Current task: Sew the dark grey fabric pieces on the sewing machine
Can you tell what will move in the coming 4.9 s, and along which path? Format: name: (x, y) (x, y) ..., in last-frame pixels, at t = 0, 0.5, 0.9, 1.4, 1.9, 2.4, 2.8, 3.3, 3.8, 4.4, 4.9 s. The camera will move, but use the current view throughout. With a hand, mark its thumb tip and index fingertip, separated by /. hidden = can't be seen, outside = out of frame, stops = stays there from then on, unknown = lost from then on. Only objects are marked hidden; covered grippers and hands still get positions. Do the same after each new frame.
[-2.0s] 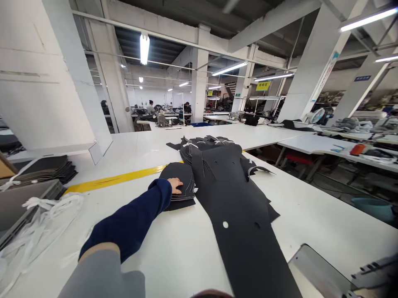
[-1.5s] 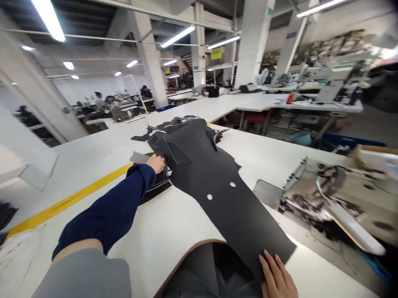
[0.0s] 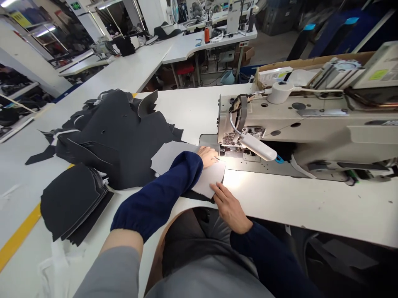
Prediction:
large dark grey fabric panel: (134, 149) (134, 139) (134, 139) (138, 137) (137, 137) (138, 136) (138, 135) (137, 135) (136, 137) (133, 138) (132, 139)
small grey-backed fabric piece: (187, 166) (189, 155) (188, 153) (191, 153) (191, 153) (191, 150) (192, 147) (193, 141) (192, 140) (191, 139) (188, 138)
left hand: (217, 160)/(216, 160) (217, 149)/(217, 150) (217, 146)/(216, 148) (208, 181)/(214, 171) (210, 176)/(219, 171) (209, 168)/(215, 171) (212, 165)/(216, 166) (219, 157)/(218, 158) unknown
right hand: (221, 199)/(213, 197) (223, 183)/(214, 186) (224, 182)/(216, 183) (218, 184)/(213, 180) (202, 192)/(203, 181) (198, 187)/(203, 174) (202, 179)/(204, 170) (208, 170)/(207, 163) (219, 182)/(218, 172) (227, 192)/(227, 180) (227, 192)/(226, 180)

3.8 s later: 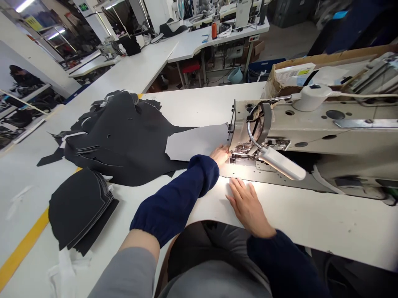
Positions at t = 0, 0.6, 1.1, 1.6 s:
right hand: (229, 193)/(228, 182) (238, 205)/(239, 192) (239, 205)/(238, 192) (232, 234)/(227, 217)

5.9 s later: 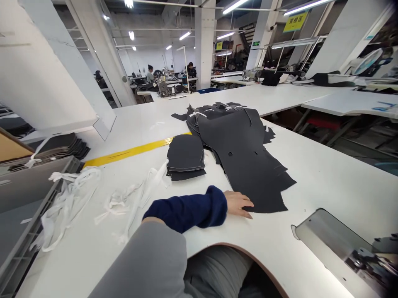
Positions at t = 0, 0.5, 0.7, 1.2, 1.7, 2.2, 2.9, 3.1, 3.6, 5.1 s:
large dark grey fabric panel: (241, 157) (241, 156) (243, 158) (244, 150) (258, 167) (256, 162) (257, 159) (259, 159) (263, 162) (254, 159)
small grey-backed fabric piece: (186, 152) (186, 151) (186, 152) (256, 192) (286, 245) (288, 226) (296, 222) (298, 224) (303, 227) (305, 214)
left hand: (252, 216)/(254, 207) (184, 168)/(185, 162) (181, 167)/(186, 164) (285, 231)/(281, 235) outside/(343, 295) (331, 261)/(325, 259) (341, 252)/(341, 257) (345, 264)/(349, 261) (293, 265)/(317, 280) (325, 261)/(338, 270)

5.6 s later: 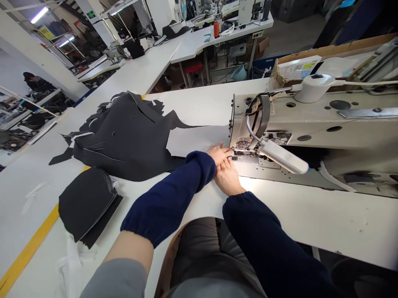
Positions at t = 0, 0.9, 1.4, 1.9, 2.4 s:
large dark grey fabric panel: (140, 141) (138, 142) (138, 143) (125, 144) (128, 145)
small grey-backed fabric piece: (199, 142) (202, 138) (200, 141) (183, 169) (190, 168)
left hand: (225, 157)/(232, 153) (217, 150)/(221, 145) (210, 149)/(215, 145) (181, 177)/(187, 171) (184, 186)/(187, 177)
right hand: (215, 170)/(216, 160) (223, 182)/(222, 175) (224, 187)/(221, 180) (230, 199)/(228, 185) (233, 210)/(226, 198)

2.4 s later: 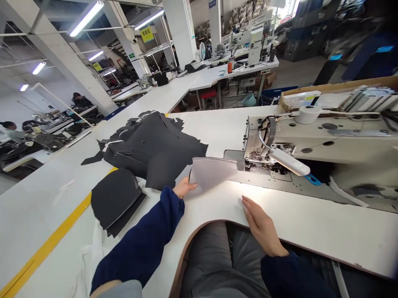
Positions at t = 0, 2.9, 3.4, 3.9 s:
large dark grey fabric panel: hidden (168, 163) (169, 159) (167, 149)

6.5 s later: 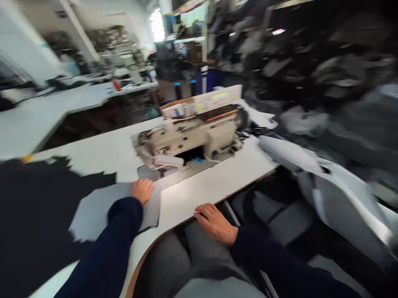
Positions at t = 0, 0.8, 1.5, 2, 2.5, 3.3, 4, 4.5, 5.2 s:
large dark grey fabric panel: (53, 203) (91, 196) (8, 224) (5, 224) (19, 212) (21, 210) (24, 210) (28, 209) (31, 210)
small grey-backed fabric piece: (112, 210) (133, 212) (118, 206) (120, 202) (125, 187) (126, 188) (127, 190) (127, 189) (127, 183)
left hand: (154, 185)/(154, 182) (148, 189)/(147, 192) (151, 182)/(151, 182) (151, 180)/(151, 181) (153, 169)/(154, 171) (149, 209)/(154, 195) (138, 212)/(155, 197) (146, 203)/(158, 194) (148, 193)/(158, 186)
right hand: (201, 222)/(193, 216) (150, 237)/(154, 233) (149, 222)/(151, 224) (153, 216)/(152, 219) (156, 201)/(154, 204) (158, 205)/(153, 205) (154, 226)/(148, 223) (143, 238)/(147, 210) (136, 222)/(143, 201)

